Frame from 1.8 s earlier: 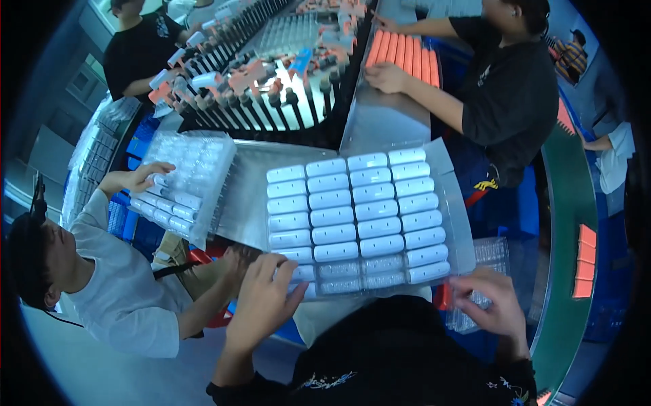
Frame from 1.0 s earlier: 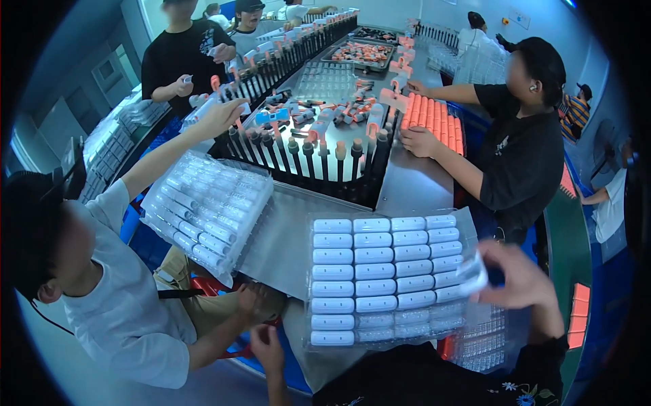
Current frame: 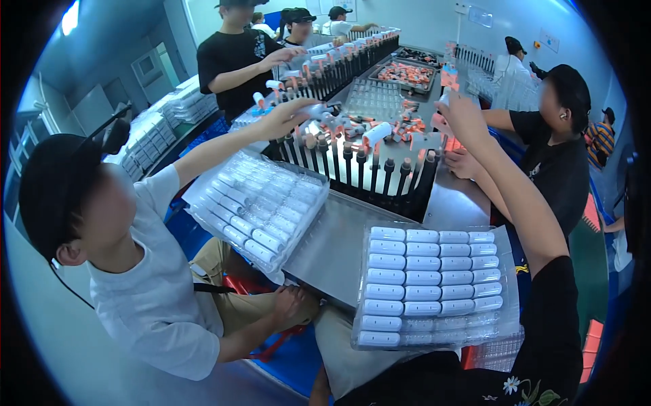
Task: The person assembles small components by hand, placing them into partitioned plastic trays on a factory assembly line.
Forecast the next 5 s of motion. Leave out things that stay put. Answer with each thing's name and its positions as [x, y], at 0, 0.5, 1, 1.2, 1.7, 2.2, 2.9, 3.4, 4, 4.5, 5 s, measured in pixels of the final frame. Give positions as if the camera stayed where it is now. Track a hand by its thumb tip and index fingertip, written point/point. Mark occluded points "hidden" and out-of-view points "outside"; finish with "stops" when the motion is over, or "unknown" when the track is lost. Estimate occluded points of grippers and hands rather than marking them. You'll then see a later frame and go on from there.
pair of white plastic shells: [445, 101] [416, 139] [416, 139] hidden hidden hidden hidden hidden hidden hidden hidden
pair of white plastic shells: [379, 331] [379, 331] [379, 331] [379, 331] [369, 334] [451, 166] [382, 145] [405, 140] hidden hidden hidden
pair of white plastic shells: [384, 299] [384, 299] [384, 299] [384, 299] [384, 299] [384, 299] [384, 299] [384, 299] [384, 299] [376, 293] [439, 124]
right hand: [433, 117]/[442, 109] [427, 181]/[435, 173] [404, 346]/[392, 322] [390, 342]/[384, 311] [378, 346]/[378, 313] [444, 148]/[440, 154] [394, 149]/[399, 145] [404, 151]/[416, 134] [375, 328]/[373, 302] [380, 309]/[378, 276] [448, 145]/[426, 125]

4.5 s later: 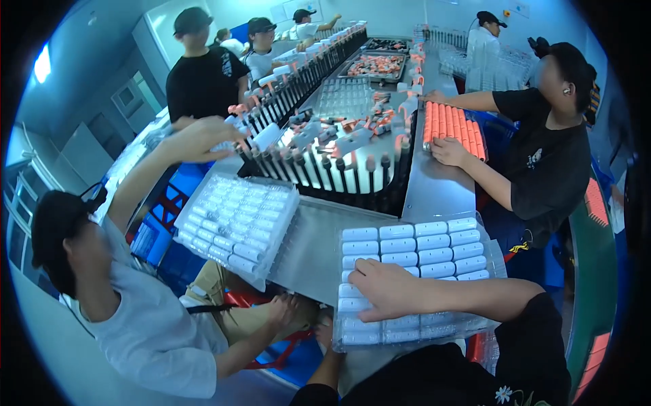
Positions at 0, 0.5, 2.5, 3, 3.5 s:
pair of white plastic shells: [352, 297] [389, 115] hidden hidden hidden
pair of white plastic shells: [352, 269] [352, 269] [352, 269] [348, 264] [360, 135]
right hand: [360, 312]/[354, 280] [409, 135]/[381, 120] [366, 291]/[358, 273] [363, 271]/[360, 241] [376, 144]/[367, 121]

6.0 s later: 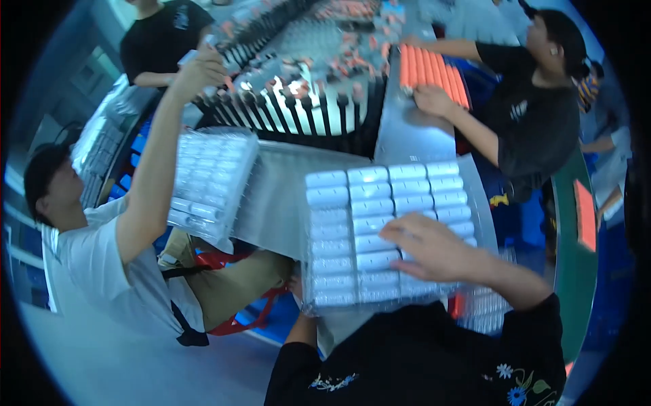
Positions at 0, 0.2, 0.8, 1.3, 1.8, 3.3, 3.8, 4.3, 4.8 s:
pair of white plastic shells: [328, 188] [328, 188] [333, 171] [411, 51] [367, 95] hidden hidden hidden hidden
pair of white plastic shells: [375, 252] [375, 252] [375, 252] [375, 252] [375, 252] [375, 252] [374, 231] [408, 44] [380, 34]
left hand: [152, 71]/[211, 61] [243, 131]/[261, 130] [339, 258]/[326, 255] [342, 257]/[323, 254] [344, 257]/[324, 250] [337, 259]/[322, 251] [331, 264]/[321, 256] [337, 256]/[319, 251] [338, 255]/[321, 251]
right hand: [400, 257]/[391, 229] [380, 207]/[370, 186] [355, 187]/[337, 161] [418, 55]/[416, 37] [372, 101]/[380, 85] [381, 251]/[375, 217] [382, 248]/[379, 214] [407, 42]/[413, 30] [382, 42]/[388, 26]

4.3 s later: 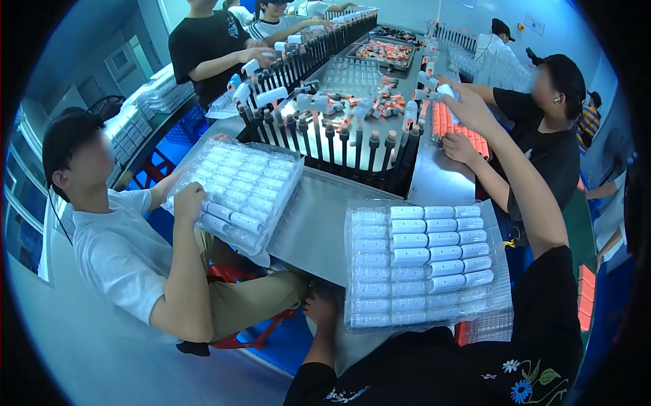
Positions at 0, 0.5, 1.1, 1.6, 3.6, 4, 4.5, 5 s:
pair of white plastic shells: [446, 98] [423, 83] [375, 165] [372, 111] hidden hidden hidden hidden
pair of white plastic shells: [446, 276] [446, 276] [446, 276] [446, 276] [455, 208] [415, 94] [391, 98] [362, 105]
left hand: [329, 293]/[310, 286] [331, 292]/[312, 287] [332, 291]/[312, 288] [332, 293]/[315, 291] [466, 234]/[453, 201] [418, 104]/[399, 77] [397, 99]/[380, 92] [370, 114]/[349, 100]
right hand: [443, 95]/[446, 83] [419, 90]/[425, 75] [368, 172]/[377, 158] [379, 114]/[384, 115] [450, 193]/[465, 182] [450, 196]/[463, 184] [451, 192]/[464, 181] [452, 189]/[465, 179]

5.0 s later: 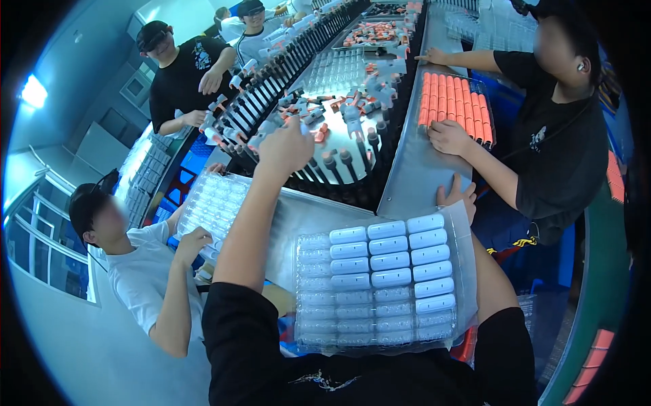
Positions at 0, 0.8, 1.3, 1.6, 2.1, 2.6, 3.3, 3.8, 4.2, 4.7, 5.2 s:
pair of white plastic shells: [301, 128] [356, 99] [314, 104] hidden hidden hidden hidden hidden hidden hidden hidden
pair of white plastic shells: [350, 274] [350, 274] [350, 274] [350, 274] [350, 274] [350, 274] [346, 108] [352, 101] [336, 96] [355, 116] [359, 112]
left hand: [312, 135]/[293, 123] [363, 91]/[353, 101] [327, 103]/[313, 101] [343, 132]/[341, 117] [360, 240]/[353, 228] [357, 290]/[359, 260] [355, 118]/[329, 84] [355, 108]/[337, 101] [338, 108]/[331, 88] [360, 131]/[358, 106] [355, 128]/[349, 120]

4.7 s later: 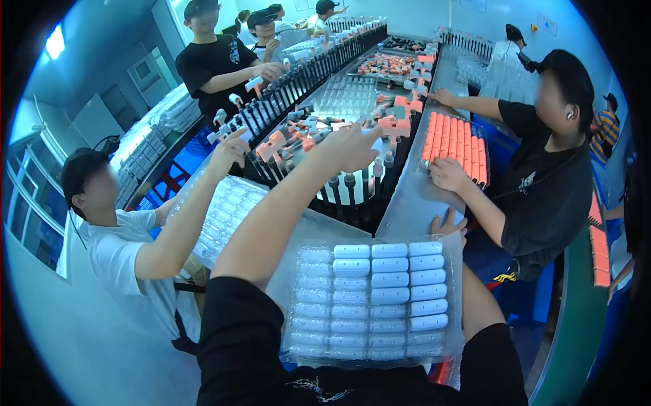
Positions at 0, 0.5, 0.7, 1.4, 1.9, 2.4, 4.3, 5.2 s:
pair of white plastic shells: [372, 139] [380, 136] [397, 123] [299, 147] hidden hidden hidden hidden
pair of white plastic shells: [429, 315] [429, 315] [429, 315] [429, 315] [429, 315] [437, 229] hidden hidden
left hand: [374, 154]/[376, 131] [375, 150]/[369, 142] [402, 149]/[398, 135] [312, 161]/[300, 157] [424, 325]/[426, 301] [426, 259]/[419, 218] [295, 158]/[295, 157] [338, 293]/[337, 265]
right hand: [438, 219]/[454, 208] [439, 217]/[455, 206] [435, 219]/[450, 208] [434, 217]/[449, 209] [435, 216]/[451, 206] [435, 218]/[450, 209] [470, 239]/[467, 235] [433, 308]/[429, 283]

